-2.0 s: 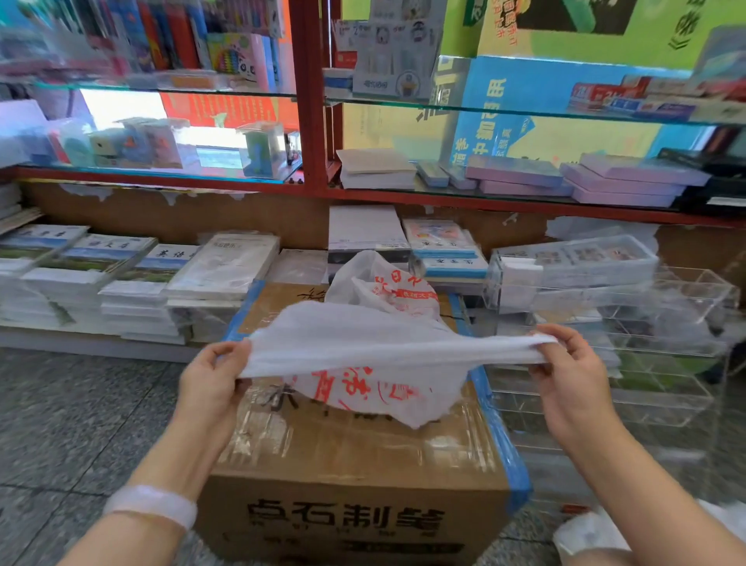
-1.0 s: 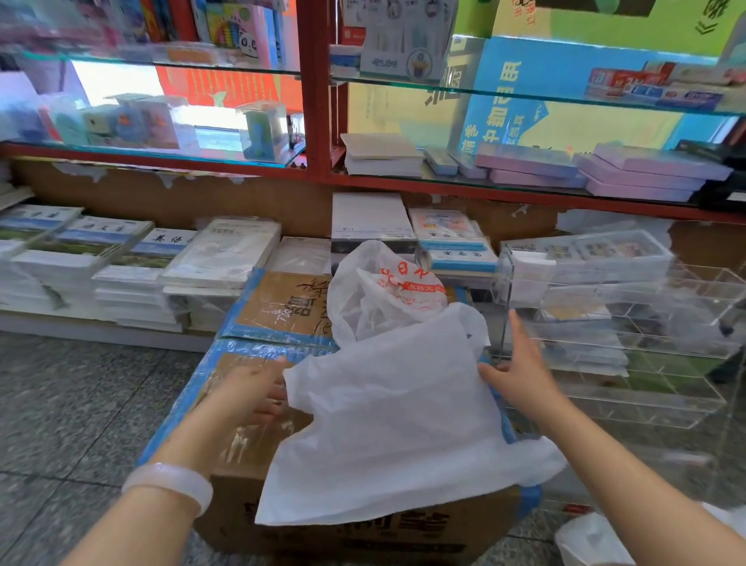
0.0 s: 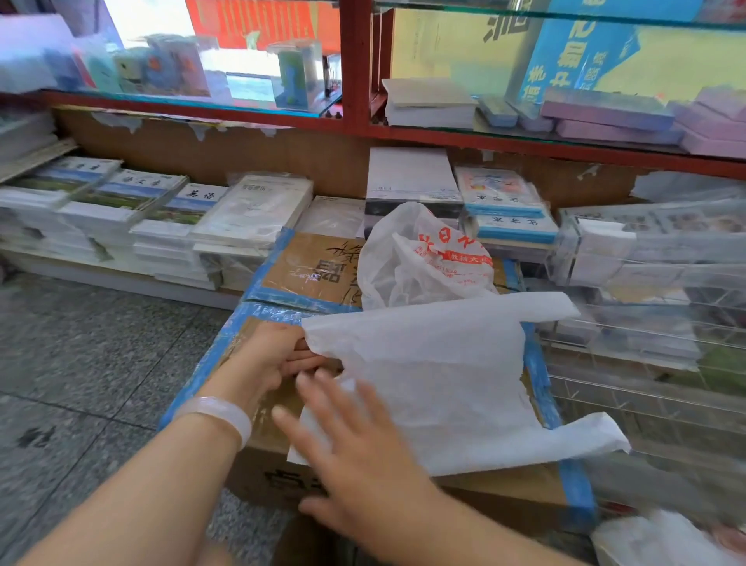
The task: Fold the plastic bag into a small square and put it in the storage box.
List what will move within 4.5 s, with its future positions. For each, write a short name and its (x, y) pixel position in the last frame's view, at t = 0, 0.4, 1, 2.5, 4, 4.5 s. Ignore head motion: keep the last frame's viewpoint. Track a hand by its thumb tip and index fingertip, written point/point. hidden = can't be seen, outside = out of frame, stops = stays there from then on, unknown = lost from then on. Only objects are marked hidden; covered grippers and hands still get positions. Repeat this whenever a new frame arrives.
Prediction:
white plastic bag with red print: (434, 383) (418, 378) (397, 425) (381, 389) (379, 375) (376, 421)
left hand: (303, 337)/(313, 340) (295, 319)/(300, 317) (340, 364)/(330, 323) (333, 420)/(332, 354) (355, 476)/(349, 379) (261, 473)/(289, 433)
right hand: (340, 444)/(333, 374) (321, 460)/(306, 462) (348, 362)/(350, 325) (490, 441)/(476, 408) (456, 475)/(454, 425) (549, 495)/(529, 490)

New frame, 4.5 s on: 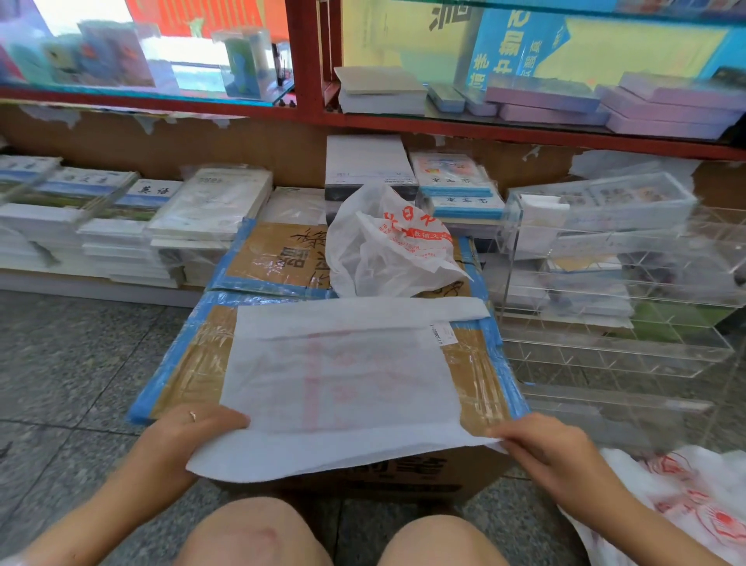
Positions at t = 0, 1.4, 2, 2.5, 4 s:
white plastic bag with red print: (344, 385) (357, 359) (364, 358) (367, 362) (362, 365)
left hand: (238, 445)/(263, 405) (263, 342)/(259, 346) (318, 348)/(312, 309) (326, 355)/(316, 312) (273, 396)/(272, 368)
right hand: (497, 428)/(481, 429) (353, 363)/(336, 332) (401, 334)/(391, 300) (518, 364)/(498, 335) (446, 383)/(433, 369)

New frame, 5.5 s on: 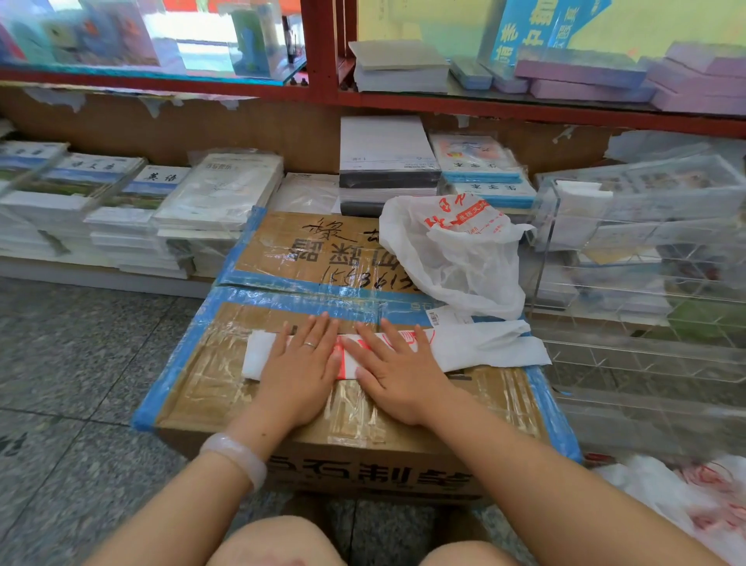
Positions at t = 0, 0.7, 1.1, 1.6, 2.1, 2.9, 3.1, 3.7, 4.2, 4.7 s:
white plastic bag with red print: (379, 352) (389, 369) (393, 435) (407, 406) (402, 381) (414, 375) (416, 372) (412, 375) (407, 384) (408, 397)
left hand: (345, 348)/(338, 309) (291, 357)/(282, 359) (337, 444)/(382, 399) (365, 407)/(372, 410) (352, 388)/(360, 395) (347, 357)/(352, 359) (350, 362)/(354, 358) (387, 421)/(352, 346) (342, 402)/(344, 403) (391, 457)/(393, 453)
right hand: (355, 361)/(344, 327) (385, 423)/(398, 353) (389, 449)/(392, 399) (402, 414)/(386, 426) (426, 347)/(422, 345) (468, 362)/(476, 324) (375, 396)/(361, 359) (441, 363)/(435, 327) (535, 348)/(523, 332) (424, 446)/(407, 400)

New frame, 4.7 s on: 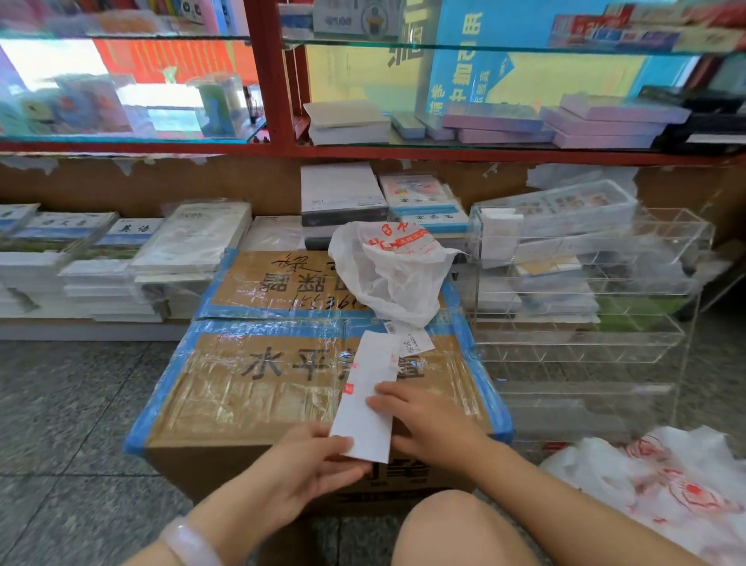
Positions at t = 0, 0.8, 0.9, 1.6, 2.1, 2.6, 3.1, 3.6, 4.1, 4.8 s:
white plastic bag with red print: (368, 394) (363, 379) (362, 379) (376, 392) (371, 385) (373, 393) (357, 403) (358, 410) (385, 417) (505, 314)
left hand: (355, 444)/(358, 442) (362, 420)/(368, 406) (364, 408)/(371, 407) (351, 376)/(352, 395) (344, 371)/(346, 386) (346, 377)/(345, 387) (339, 399)/(335, 398) (357, 481)/(353, 416) (348, 448)/(359, 419) (480, 337)/(485, 333)
right hand: (386, 436)/(369, 399) (375, 406)/(363, 399) (375, 403)/(364, 399) (396, 357)/(412, 322) (375, 404)/(375, 395) (392, 356)/(382, 337) (350, 407)/(330, 372) (340, 454)/(343, 368) (378, 421)/(365, 386) (526, 310)/(512, 306)

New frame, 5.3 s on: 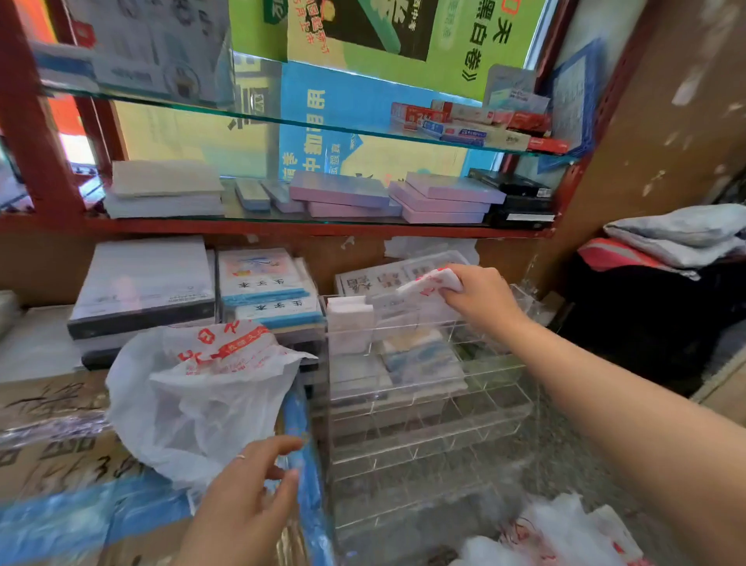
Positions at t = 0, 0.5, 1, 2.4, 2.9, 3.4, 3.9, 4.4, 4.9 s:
white plastic bag with red print: (429, 286) (389, 303) (391, 326) stops
white plastic bag with red print: (200, 399) (200, 399) (200, 399) (109, 455) (40, 452) (135, 454) (163, 463) (160, 443) (125, 486)
right hand: (442, 284)/(429, 280) (400, 300)/(387, 296) (356, 272)/(348, 270) (167, 449)/(144, 484) outside (188, 558)/(165, 564) (198, 374)/(205, 353) (145, 462)/(128, 439) (178, 511)/(219, 441)

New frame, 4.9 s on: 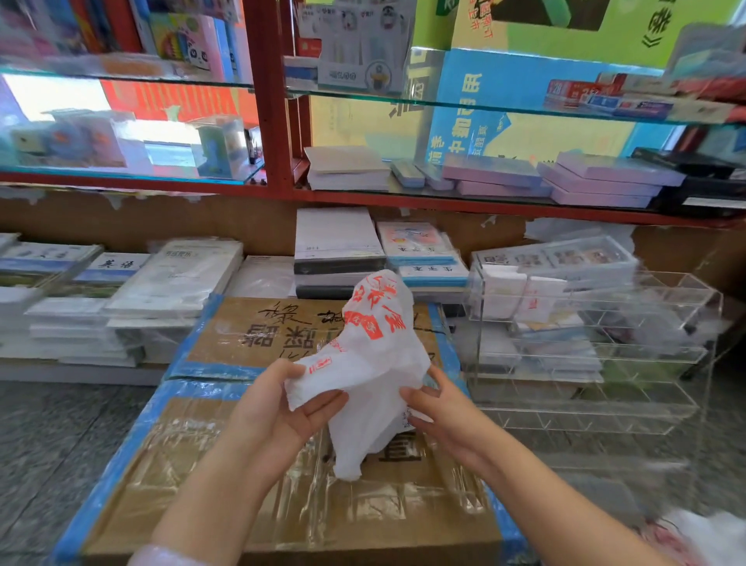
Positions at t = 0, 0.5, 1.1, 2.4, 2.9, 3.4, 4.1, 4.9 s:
white plastic bag with red print: (367, 362) (359, 356) (327, 355) (355, 471) (346, 481) (341, 464) (354, 424) (357, 446)
left hand: (315, 372)/(333, 360) (235, 355)/(253, 339) (230, 364)/(244, 336) (191, 546)/(180, 545) (177, 441)/(183, 481) (256, 393)/(265, 394) (250, 384)/(262, 392) (278, 391)/(270, 362)
right hand: (392, 390)/(407, 356) (427, 374)/(435, 335) (381, 376)/(381, 367) (504, 498)/(462, 446) (359, 352)/(351, 345) (408, 345)/(409, 340) (291, 557)/(253, 503) (432, 331)/(422, 301)

